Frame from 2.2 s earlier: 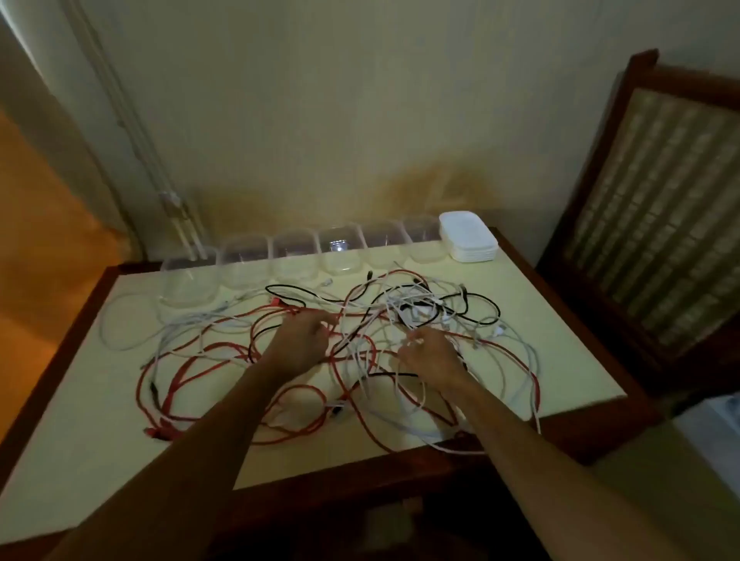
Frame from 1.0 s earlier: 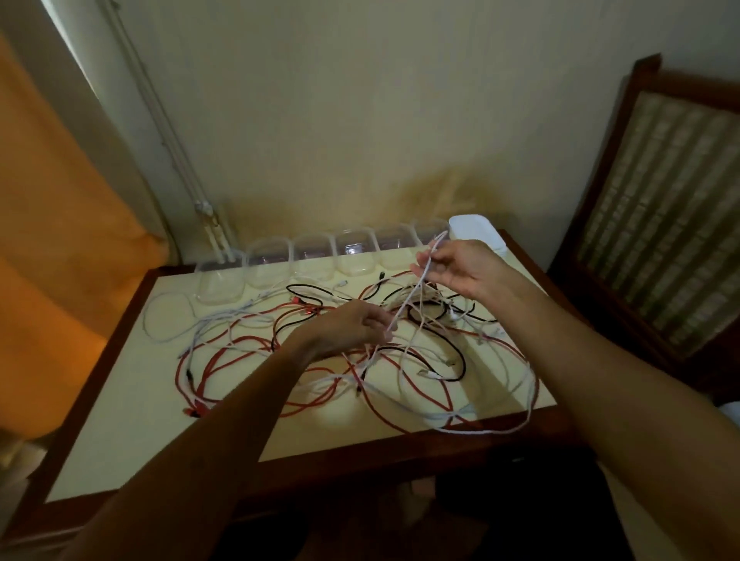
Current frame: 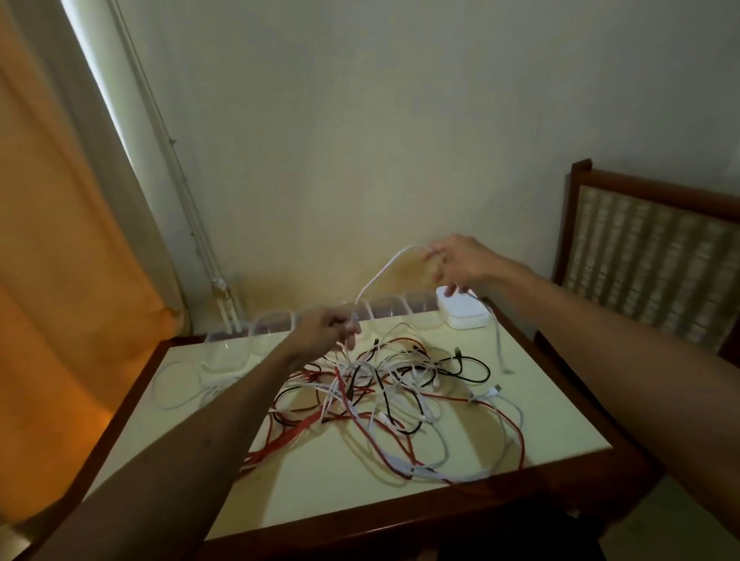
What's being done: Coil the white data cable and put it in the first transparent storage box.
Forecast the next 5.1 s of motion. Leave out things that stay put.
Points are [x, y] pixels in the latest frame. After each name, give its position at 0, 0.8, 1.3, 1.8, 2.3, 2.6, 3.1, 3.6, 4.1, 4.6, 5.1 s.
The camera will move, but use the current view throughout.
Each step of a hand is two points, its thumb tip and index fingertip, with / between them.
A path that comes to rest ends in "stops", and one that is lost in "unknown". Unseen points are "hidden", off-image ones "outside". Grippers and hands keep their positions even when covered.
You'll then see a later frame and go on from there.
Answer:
white data cable: [391, 261] [354, 224] [365, 250] [372, 224] [354, 300] [349, 309] [351, 313] [361, 357] [356, 271] [367, 260] [371, 254]
tangle of red, white and black cables: [376, 399] [349, 401] [349, 410] [351, 401] [347, 403] [346, 403] [329, 407] [328, 405] [341, 398] [341, 402] [336, 388]
left hand: [348, 326]/[356, 339] [339, 224]/[345, 239] [305, 277]/[319, 290] [340, 289]/[341, 314] [342, 297]/[338, 309] [340, 305]/[338, 313] [297, 424]/[295, 407] [329, 396]/[346, 392] [323, 296]/[334, 294] [349, 326]/[348, 344] [333, 275]/[337, 283]
right hand: [437, 273]/[424, 269] [366, 230]/[362, 240] [421, 271]/[421, 261] [397, 215]/[389, 212] [381, 339]/[362, 313] [352, 320]/[349, 319] [377, 310]/[370, 317] [374, 358]/[361, 363] [404, 317]/[397, 305] [392, 233]/[386, 237] [387, 253]/[395, 198]

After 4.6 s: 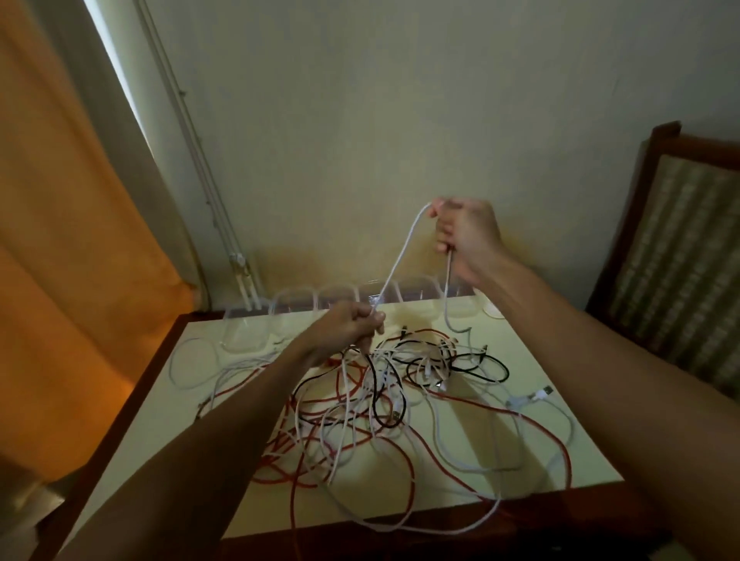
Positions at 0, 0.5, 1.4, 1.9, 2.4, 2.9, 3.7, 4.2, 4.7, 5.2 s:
white data cable: [407, 241] [411, 234] [343, 222] [459, 267] [418, 369] [422, 460] [410, 427] [416, 436] [458, 400] [397, 439]
tangle of red, white and black cables: [370, 405] [365, 387] [353, 396] [347, 394] [337, 392] [335, 396] [346, 380] [347, 386] [349, 388] [336, 387]
left hand: [381, 317]/[380, 338] [364, 256]/[368, 266] [349, 356]/[343, 364] [268, 361]/[270, 371] [294, 376]/[280, 361] [367, 494]/[367, 445] [356, 457]/[366, 427] [396, 449]/[390, 438] [418, 366]/[402, 347] [345, 428]/[355, 452]
right hand: [439, 209]/[432, 214] [431, 234]/[446, 165] [360, 204]/[348, 217] [488, 275]/[476, 268] [419, 367]/[404, 368] [407, 489]/[391, 481] [427, 435]/[413, 420] [431, 519]/[412, 486] [475, 424]/[460, 432] [474, 425]/[468, 372]

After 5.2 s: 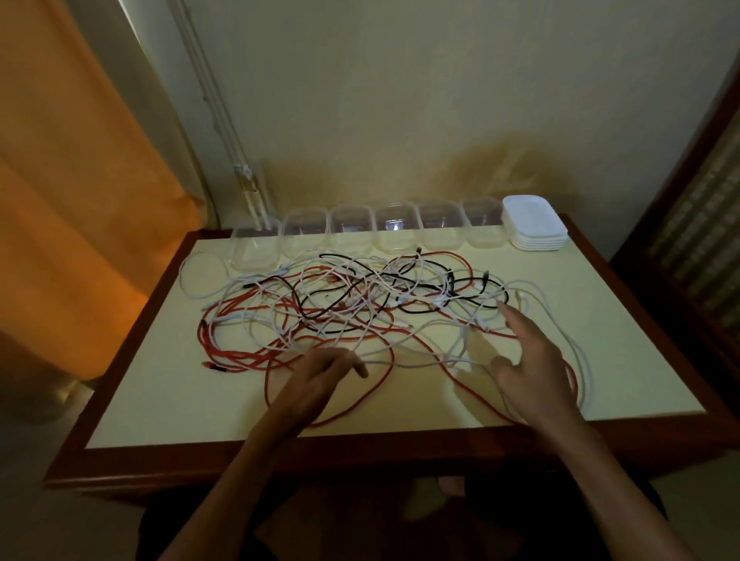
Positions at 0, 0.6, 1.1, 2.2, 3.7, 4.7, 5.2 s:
white data cable: [410, 364] [382, 399] [390, 409] [380, 458] [384, 432] [375, 423] [364, 428]
left hand: [357, 350]/[367, 374] [361, 403]/[376, 424] [348, 404]/[365, 419] [351, 403]/[351, 378] [334, 379]/[358, 399] [372, 435]/[375, 451] [316, 388]/[313, 385]
right hand: [493, 356]/[494, 302] [402, 386]/[393, 371] [429, 407]/[424, 389] [395, 474]/[388, 475] [395, 444]/[386, 462] [387, 406]/[386, 408] [385, 449]/[375, 457]

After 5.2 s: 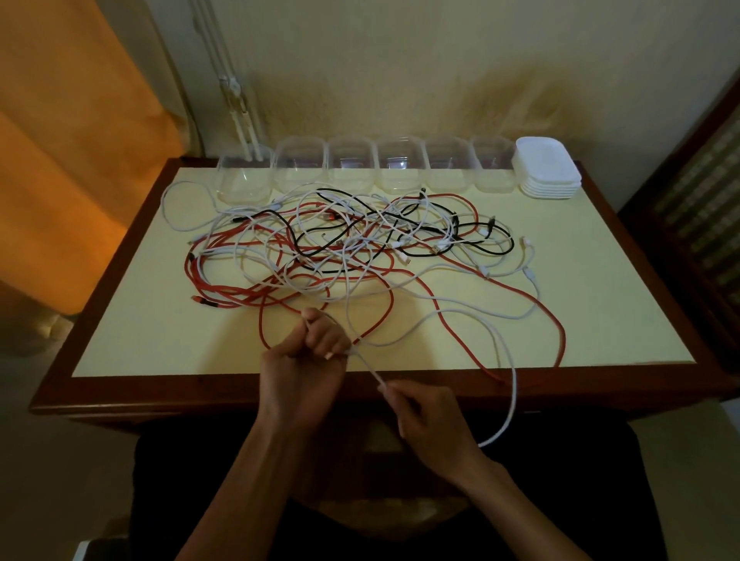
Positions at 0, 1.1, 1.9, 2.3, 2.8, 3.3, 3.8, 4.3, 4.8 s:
white data cable: [364, 363] [377, 376] [347, 368] [368, 372] [353, 374] [342, 348] [355, 343] [356, 329] [360, 295]
left hand: [315, 322]/[313, 319] [364, 376]/[364, 389] [347, 361]/[358, 378] [361, 367]/[369, 389] [319, 320]/[332, 334] [340, 337]/[345, 356] [330, 323]/[335, 351] [332, 310]/[334, 341] [336, 271]/[335, 303]
right hand: [384, 384]/[373, 393] [373, 342]/[384, 345] [357, 368]/[344, 368] [370, 343]/[365, 339] [355, 374]/[351, 396] [376, 364]/[368, 364] [401, 327]/[404, 331] [395, 231]/[387, 227] [417, 207]/[411, 228]

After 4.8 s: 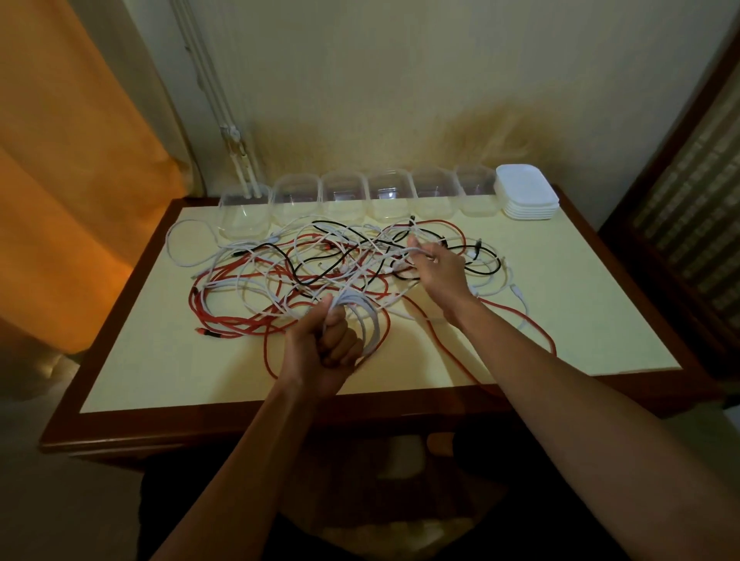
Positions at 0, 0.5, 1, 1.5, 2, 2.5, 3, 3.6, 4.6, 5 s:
white data cable: [356, 318] [334, 359] [354, 392] [363, 403] [379, 398] [377, 395] [366, 389] [379, 378] [370, 375] [376, 368]
left hand: [332, 297]/[333, 327] [304, 335]/[304, 360] [331, 361]/[331, 388] [345, 376]/[354, 394] [358, 384]/[380, 397] [363, 363]/[370, 389] [349, 351]/[348, 381] [355, 340]/[371, 374] [348, 342]/[360, 357] [361, 332]/[369, 356]
right hand: [405, 235]/[402, 254] [406, 409]/[406, 359] [375, 367]/[367, 372] [377, 372]/[366, 396] [387, 351]/[377, 389] [384, 353]/[369, 377] [378, 357]/[366, 370] [388, 381]/[371, 381] [400, 353]/[386, 373] [403, 355]/[397, 366]

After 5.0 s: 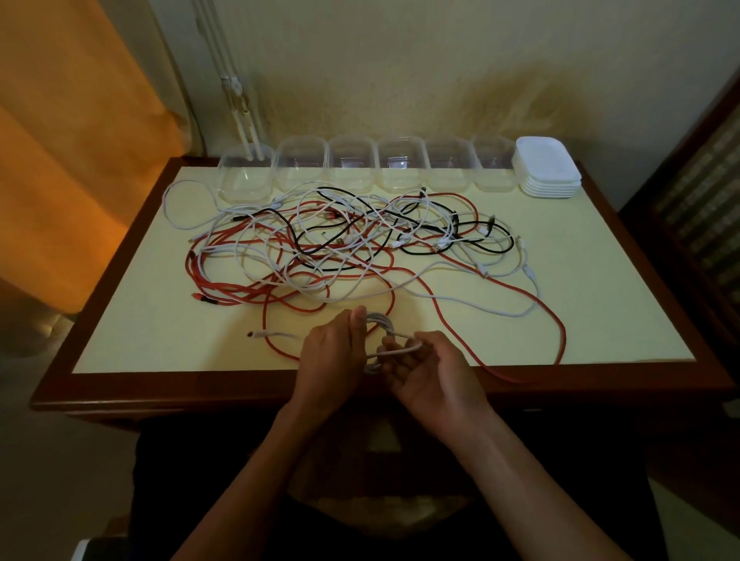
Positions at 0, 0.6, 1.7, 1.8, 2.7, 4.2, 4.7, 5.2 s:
white data cable: [378, 344] [362, 357] [363, 350] [365, 349] [364, 356] [359, 322] [397, 322] [399, 320]
left hand: [364, 306]/[371, 331] [349, 321]/[349, 333] [338, 316]/[350, 345] [341, 315]/[353, 344] [347, 320]/[354, 336] [336, 288]/[346, 308] [370, 314]/[382, 336] [370, 336]/[365, 338]
right hand: [408, 332]/[401, 343] [415, 338]/[405, 349] [383, 356]/[376, 346] [381, 357]/[369, 346] [378, 343]/[368, 359] [398, 311]/[385, 316] [409, 304]/[406, 313] [417, 312]/[405, 323]

